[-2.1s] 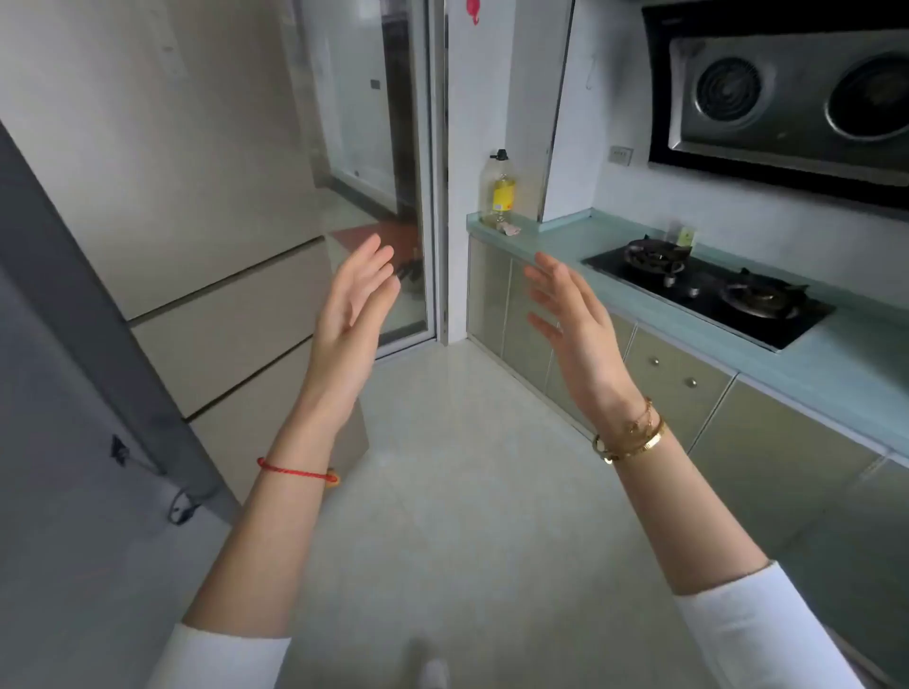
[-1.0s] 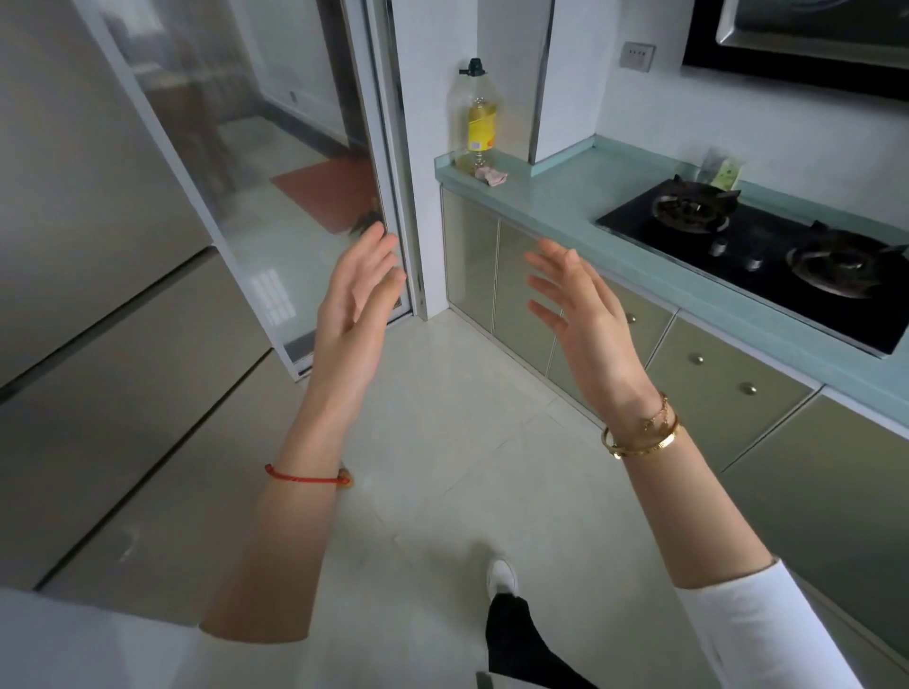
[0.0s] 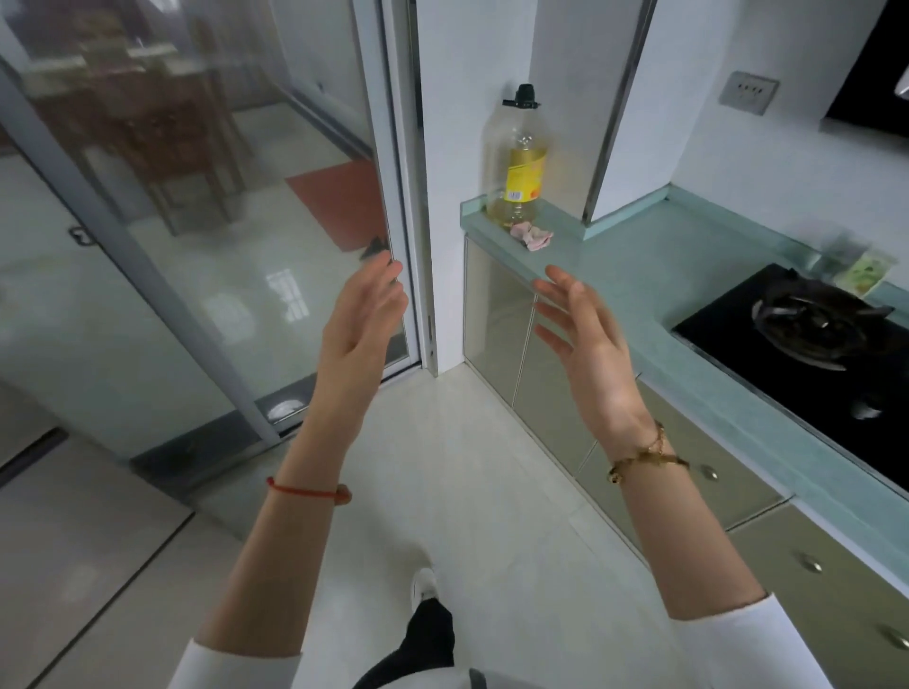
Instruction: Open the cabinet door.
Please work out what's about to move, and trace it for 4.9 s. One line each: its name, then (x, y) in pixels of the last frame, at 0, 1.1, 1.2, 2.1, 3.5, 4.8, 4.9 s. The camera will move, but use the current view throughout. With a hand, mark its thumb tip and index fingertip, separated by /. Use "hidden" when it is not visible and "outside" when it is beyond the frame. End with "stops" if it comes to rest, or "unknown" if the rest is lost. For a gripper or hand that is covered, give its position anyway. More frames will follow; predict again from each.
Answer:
olive cabinet door with metal frame: (496, 320) (496, 320) (496, 320) (496, 320) (486, 321) (418, 312) (417, 310)
left hand: (400, 292)/(391, 254) (464, 127)/(467, 118) (468, 127)/(472, 118) (488, 227)/(497, 221) (502, 294)/(505, 283) (388, 291)/(382, 276) (386, 288)/(378, 273)
right hand: (575, 285)/(548, 271) (541, 140)/(534, 140) (540, 143)/(535, 144) (532, 234)/(530, 228) (520, 301)/(523, 290) (391, 278)/(393, 267) (391, 276)/(392, 264)

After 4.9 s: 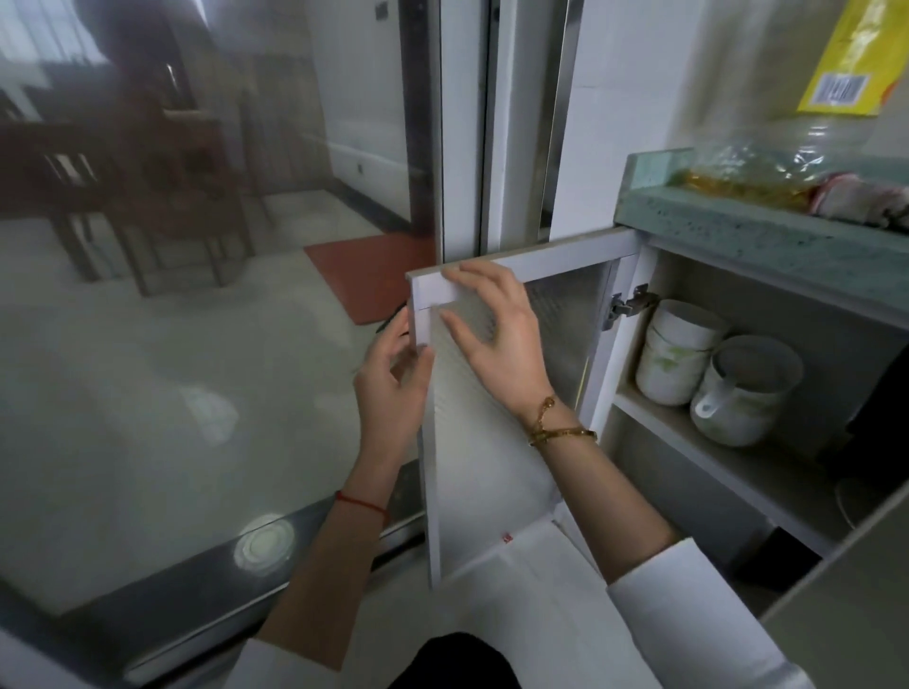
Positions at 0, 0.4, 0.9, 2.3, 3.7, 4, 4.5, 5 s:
olive cabinet door with metal frame: (507, 419) (503, 407) (470, 486) stops
olive cabinet door with metal frame: (856, 615) (856, 615) (856, 615) outside outside outside outside outside
left hand: (426, 350)/(408, 305) (425, 352)/(397, 302) (578, 391)/(566, 336) outside unknown
right hand: (447, 311)/(451, 278) (444, 311)/(442, 271) (607, 343)/(608, 306) outside unknown

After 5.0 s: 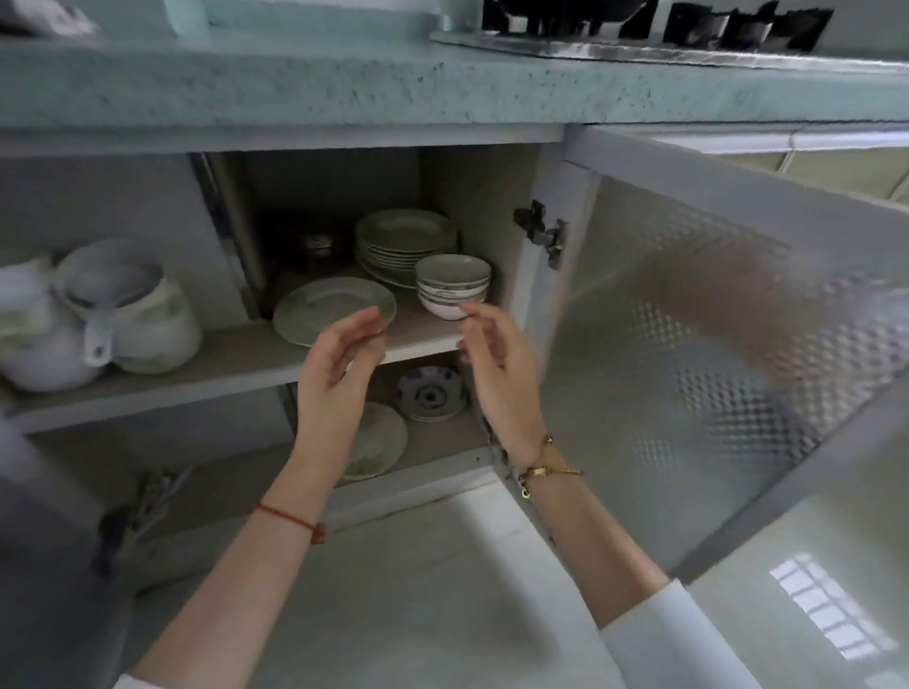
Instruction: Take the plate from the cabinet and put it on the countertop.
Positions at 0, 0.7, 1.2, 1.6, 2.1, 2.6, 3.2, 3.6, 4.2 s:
white plate with green leaf pattern: (368, 440) (368, 440) (363, 442) (364, 443) (363, 444) (363, 450) (364, 458) (339, 432) outside
left hand: (380, 347)/(381, 313) (299, 424)/(299, 407) (323, 448)/(319, 435) (324, 460)/(321, 446) (326, 459)/(316, 439) (312, 475)/(316, 441) (291, 492)/(288, 450) (194, 473)/(195, 383) unknown
right hand: (470, 323)/(463, 307) (391, 406)/(386, 402) (404, 431)/(402, 434) (403, 441)/(406, 444) (401, 441)/(401, 442) (402, 444)/(410, 440) (418, 443)/(419, 434) (430, 380)/(432, 371) unknown

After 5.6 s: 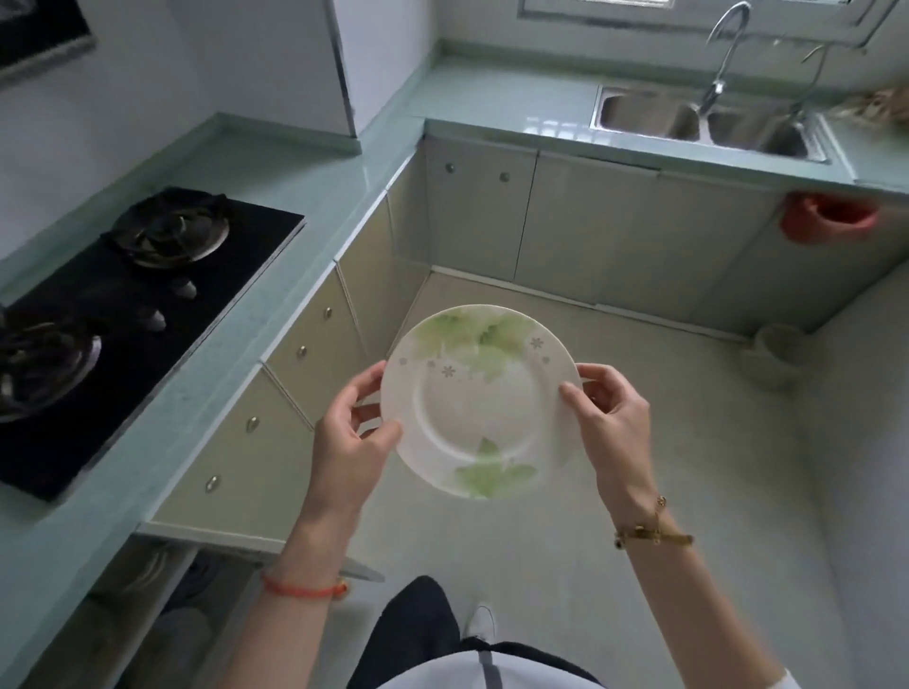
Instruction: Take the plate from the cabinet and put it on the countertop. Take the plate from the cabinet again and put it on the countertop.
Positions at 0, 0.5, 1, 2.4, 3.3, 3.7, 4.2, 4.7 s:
white plate with green leaf pattern: (481, 402) (508, 230) (506, 132) (464, 39) (467, 75) stops
left hand: (397, 425)/(391, 365) (450, 237)/(451, 195) (459, 135)/(461, 107) (441, 39)/(437, 27) (448, 74)/(445, 66) (449, 75)/(448, 69) (443, 40)/(436, 34) (433, 1)/outside
right hand: (562, 385)/(563, 376) (567, 227)/(570, 221) (553, 130)/(553, 128) (495, 41)/(495, 44) (492, 78)/(493, 81) (492, 79)/(494, 82) (491, 40)/(490, 48) (476, 0)/(469, 5)

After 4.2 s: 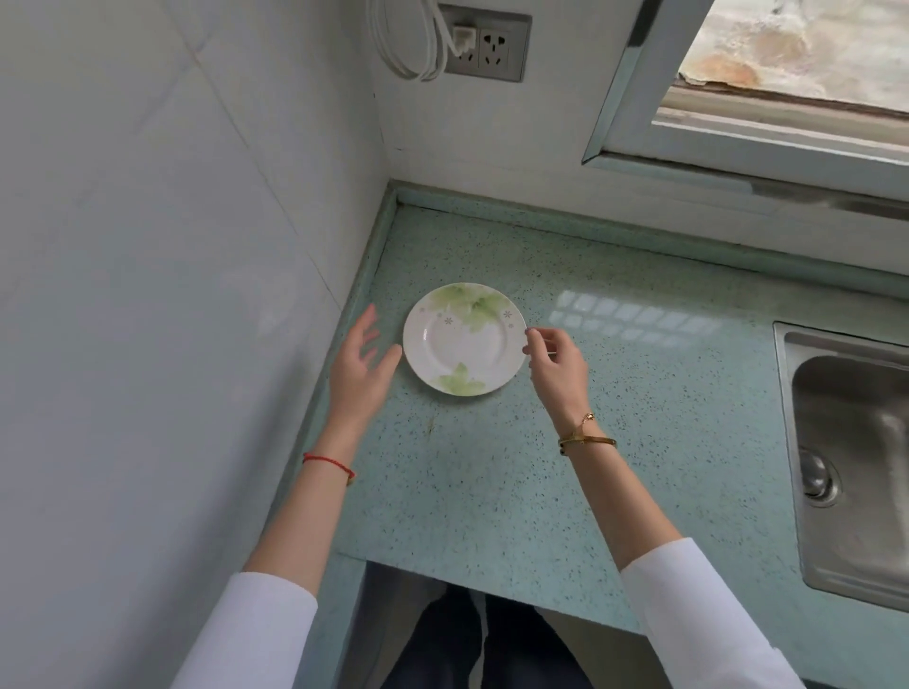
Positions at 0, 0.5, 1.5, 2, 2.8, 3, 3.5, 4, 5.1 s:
left hand: (397, 347)/(373, 308) (331, 510)/(308, 461) unknown
right hand: (533, 330)/(529, 332) (512, 419)/(483, 411) unknown

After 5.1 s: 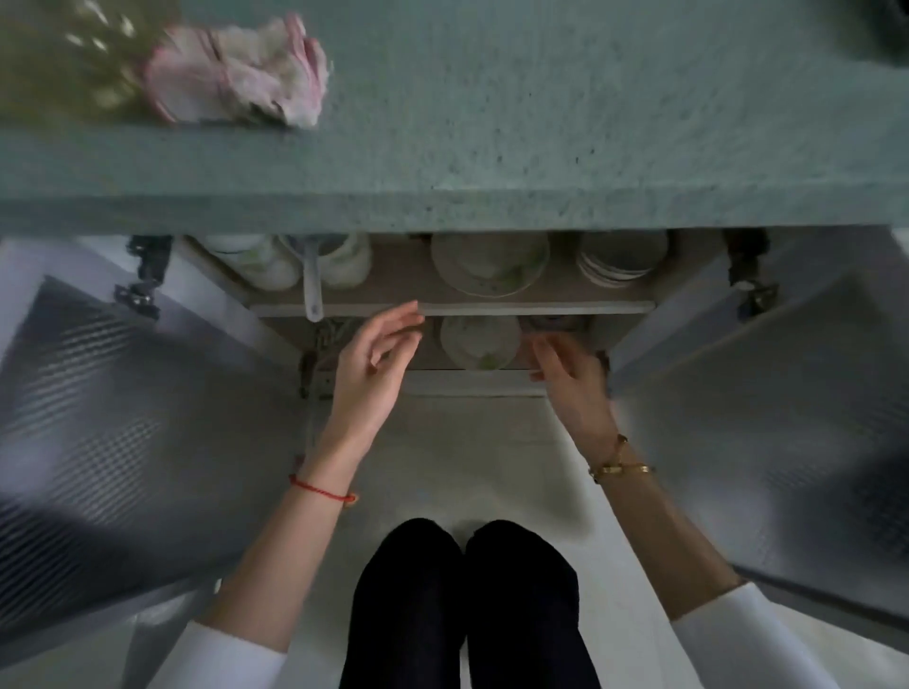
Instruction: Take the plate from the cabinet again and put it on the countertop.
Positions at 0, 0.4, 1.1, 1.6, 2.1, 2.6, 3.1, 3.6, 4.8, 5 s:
white plate with green leaf pattern: (480, 340) (480, 340) (480, 336) (481, 345) (487, 378) (493, 396) (566, 405) hidden hidden hidden
left hand: (416, 333)/(420, 304) (425, 349)/(427, 335) (455, 346)/(450, 337) (444, 363)/(445, 341) (434, 399)/(432, 365) (409, 433)/(413, 371) (359, 479)/(370, 325) unknown
right hand: (535, 336)/(519, 337) (509, 355)/(504, 353) (513, 342)/(520, 339) (517, 357)/(523, 346) (543, 393)/(547, 379) (588, 416)/(585, 393) (791, 469)/(785, 410) unknown

